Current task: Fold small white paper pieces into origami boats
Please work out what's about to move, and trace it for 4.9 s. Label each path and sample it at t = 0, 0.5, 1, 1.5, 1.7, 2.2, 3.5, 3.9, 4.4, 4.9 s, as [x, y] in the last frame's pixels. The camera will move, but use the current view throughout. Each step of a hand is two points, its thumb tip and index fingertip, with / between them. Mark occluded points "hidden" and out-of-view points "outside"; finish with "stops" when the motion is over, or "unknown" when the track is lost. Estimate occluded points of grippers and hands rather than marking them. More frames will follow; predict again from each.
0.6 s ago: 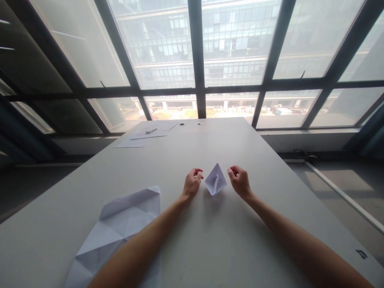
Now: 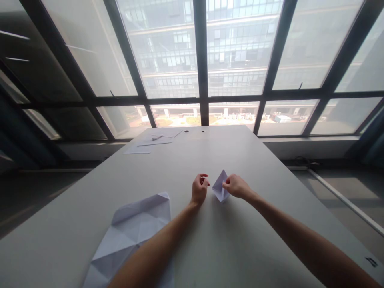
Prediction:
white origami paper boat: [221, 186] [223, 158] [222, 153] stops
creased white paper sheet: [136, 236] [136, 236] [136, 236] [136, 236] [136, 236] [130, 271] [234, 218] [239, 216] stops
left hand: [207, 180]/[207, 176] [205, 180]/[206, 175] [205, 180]/[206, 176] [204, 174]/[206, 170] [199, 176]/[201, 173] [149, 243]/[152, 228] [220, 225]/[221, 191] [224, 212]/[224, 194] [228, 215]/[227, 194] [228, 215]/[226, 193]
right hand: [223, 185]/[227, 190] [224, 157]/[227, 159] [222, 152]/[225, 153] [221, 156]/[222, 164] [202, 179]/[204, 187] [165, 207]/[166, 206] [243, 184]/[243, 183] [237, 210]/[232, 195] [238, 213]/[231, 193] [237, 212]/[232, 191]

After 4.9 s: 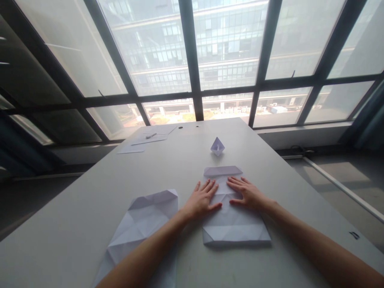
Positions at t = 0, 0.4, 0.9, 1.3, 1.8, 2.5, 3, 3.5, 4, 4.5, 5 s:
creased white paper sheet: [229, 204] [228, 199] [226, 196] [223, 191] [222, 186] [221, 194] [227, 198] stops
left hand: [221, 205]/[220, 185] [217, 199]/[218, 187] [213, 191]/[216, 191] [205, 180]/[204, 176] [199, 178]/[199, 175] [221, 202]/[222, 186] [217, 197]/[220, 197] [221, 200]/[223, 184] [218, 201]/[220, 183] stops
right hand: [231, 202]/[226, 182] [231, 197]/[226, 183] [235, 190]/[231, 187] [239, 181]/[241, 165] [238, 178]/[239, 169] [227, 199]/[221, 195] [232, 195]/[228, 188] [232, 203]/[226, 183] stops

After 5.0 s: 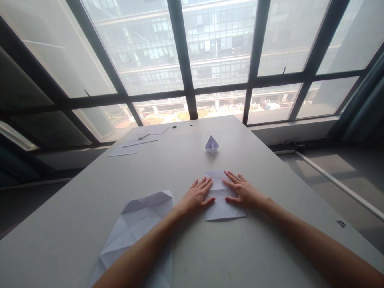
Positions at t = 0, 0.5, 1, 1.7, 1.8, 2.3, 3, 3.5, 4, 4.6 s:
left hand: [215, 200]/[215, 181] [216, 201]/[218, 185] [216, 203]/[217, 183] [209, 188]/[215, 183] [207, 185]/[211, 177] [212, 192]/[216, 182] [216, 199]/[216, 182] [215, 199]/[211, 179] [217, 206]/[217, 186] [217, 205]/[217, 185]
right hand: [226, 199]/[222, 180] [226, 197]/[222, 178] [228, 204]/[220, 183] [229, 187]/[223, 183] [229, 184]/[225, 176] [229, 185]/[228, 169] [221, 195]/[221, 180] [227, 188]/[228, 174] [224, 198]/[217, 187] [223, 194]/[223, 178]

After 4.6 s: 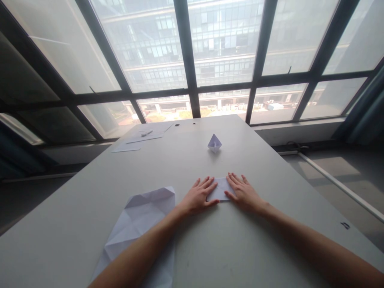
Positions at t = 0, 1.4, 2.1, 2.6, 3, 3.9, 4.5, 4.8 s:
right hand: [226, 192]/[226, 177] [227, 194]/[221, 183] unknown

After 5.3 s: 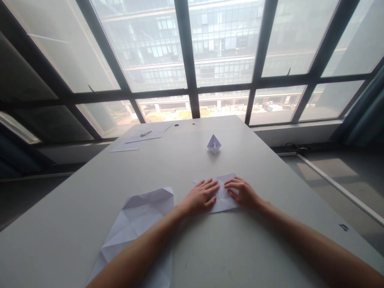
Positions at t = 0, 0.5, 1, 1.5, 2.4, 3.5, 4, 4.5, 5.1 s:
right hand: [228, 191]/[222, 188] [227, 194]/[218, 185] [227, 191]/[224, 178] [232, 185]/[230, 172] [224, 196]/[222, 198] [227, 189]/[222, 185] stops

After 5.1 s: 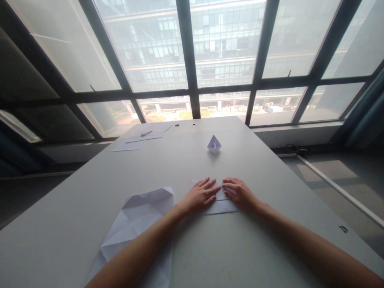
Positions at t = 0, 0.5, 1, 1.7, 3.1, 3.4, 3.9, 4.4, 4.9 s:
right hand: [226, 192]/[220, 187] [227, 191]/[220, 187] [226, 192]/[221, 183] [226, 193]/[218, 192] [226, 195]/[218, 193] [226, 194]/[219, 191] [229, 192]/[221, 195] [223, 202]/[219, 195] [224, 203]/[218, 197]

